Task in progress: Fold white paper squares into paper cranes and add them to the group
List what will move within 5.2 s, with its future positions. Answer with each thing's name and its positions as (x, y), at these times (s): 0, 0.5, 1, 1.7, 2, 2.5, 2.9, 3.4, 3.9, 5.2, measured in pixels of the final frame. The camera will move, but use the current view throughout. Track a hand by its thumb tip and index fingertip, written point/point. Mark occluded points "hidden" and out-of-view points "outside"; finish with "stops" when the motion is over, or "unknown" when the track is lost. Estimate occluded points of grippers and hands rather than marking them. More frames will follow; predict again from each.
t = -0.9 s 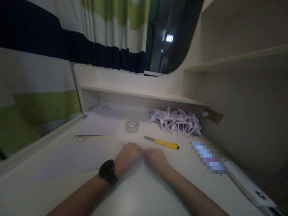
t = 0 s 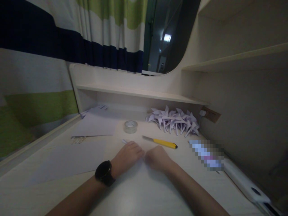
rolled white paper stick: (140, 151) (142, 146) (142, 145) (141, 142) (142, 145) (141, 154) (140, 158) (141, 158) (141, 158) (140, 150)
left hand: (142, 156)/(142, 155) (134, 148)/(136, 146) (132, 146)/(136, 143) (131, 143)/(135, 143) (139, 148)/(140, 144) (140, 155)/(139, 157) (140, 158)/(139, 162) (138, 158)/(138, 162) (138, 160)/(139, 163) (136, 153)/(136, 157)
right hand: (148, 159)/(149, 160) (153, 152)/(155, 155) (152, 149)/(154, 152) (151, 147)/(154, 150) (149, 148)/(149, 152) (147, 156)/(147, 161) (147, 160)/(149, 165) (148, 161)/(147, 163) (147, 163)/(149, 167) (155, 153)/(157, 159)

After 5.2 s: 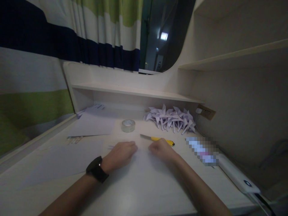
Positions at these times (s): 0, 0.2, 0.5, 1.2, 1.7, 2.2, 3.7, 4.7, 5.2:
white paper square: (141, 159) (141, 159) (140, 168) (137, 177) stops
left hand: (134, 152)/(133, 155) (134, 147)/(132, 150) (134, 145)/(130, 148) (139, 146)/(139, 149) (138, 148)/(138, 150) (138, 148)/(139, 150) (140, 153)/(142, 151) (141, 155)/(141, 155) (142, 154)/(142, 155)
right hand: (152, 150)/(155, 156) (149, 151)/(151, 154) (139, 161)/(138, 158) (143, 149)/(141, 150) (143, 150)/(140, 149) (142, 148)/(140, 149) (142, 149)/(142, 150) (145, 152)/(145, 155) (146, 154)/(146, 157)

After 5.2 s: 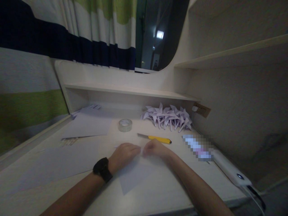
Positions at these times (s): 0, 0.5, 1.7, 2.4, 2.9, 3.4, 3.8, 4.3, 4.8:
yellow utility knife: (157, 139) (154, 138) (149, 143) (163, 134) (166, 135) (165, 138) stops
rolled white paper stick: (140, 149) (133, 149) (133, 140) (140, 141) (136, 145) (132, 148) stops
left hand: (139, 153)/(139, 154) (136, 150)/(137, 152) (135, 140)/(135, 139) (143, 143)/(143, 145) unknown
right hand: (143, 153)/(143, 155) (154, 138)/(154, 138) (150, 142)/(149, 146) (149, 138)/(147, 135) (152, 137)/(153, 137) (150, 141)/(151, 141) (150, 142)/(150, 142) stops

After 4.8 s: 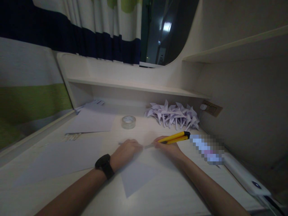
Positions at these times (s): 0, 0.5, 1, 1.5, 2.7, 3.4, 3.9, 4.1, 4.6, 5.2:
rolled white paper stick: (135, 146) (136, 146) (135, 144) (139, 137) (142, 141) (143, 137) (143, 143) (143, 146) (142, 151) (138, 147)
left hand: (141, 152)/(143, 154) (141, 150)/(143, 154) (141, 149)/(142, 149) (144, 147)/(146, 147) (140, 140)/(141, 142) (143, 129)/(144, 134) unknown

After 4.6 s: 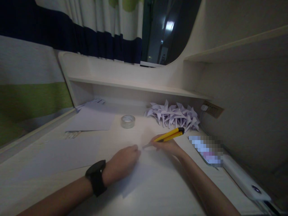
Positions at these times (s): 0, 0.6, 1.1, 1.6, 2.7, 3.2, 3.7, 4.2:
rolled white paper stick: (140, 151) (136, 147) (137, 147) (137, 147) (139, 147) stops
left hand: (135, 159)/(136, 161) (139, 147)/(139, 152) (138, 148)/(138, 151) stops

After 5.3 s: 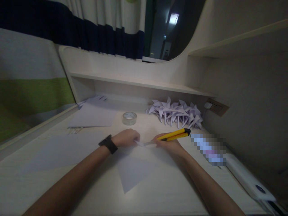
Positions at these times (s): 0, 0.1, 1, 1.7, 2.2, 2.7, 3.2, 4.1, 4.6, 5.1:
yellow utility knife: (171, 136) (171, 136) (171, 136) (171, 136) (170, 136) (170, 136) (182, 130) (175, 133) (180, 127) hidden
rolled white paper stick: (138, 143) (138, 143) (142, 139) (140, 148) (139, 153) (137, 154) (135, 154) (142, 129) (138, 131) (138, 131)
left hand: (136, 144)/(137, 143) (136, 144)/(137, 144) (141, 137)/(140, 140) (132, 149)/(137, 147) (138, 151)/(142, 150) unknown
right hand: (154, 141)/(155, 140) (154, 140)/(155, 140) (154, 141)/(155, 141) (155, 140)/(155, 140) (155, 140)/(155, 140) (155, 139)/(155, 139) (172, 124)/(172, 132) (175, 123)/(170, 128) (180, 121)/(176, 122) unknown

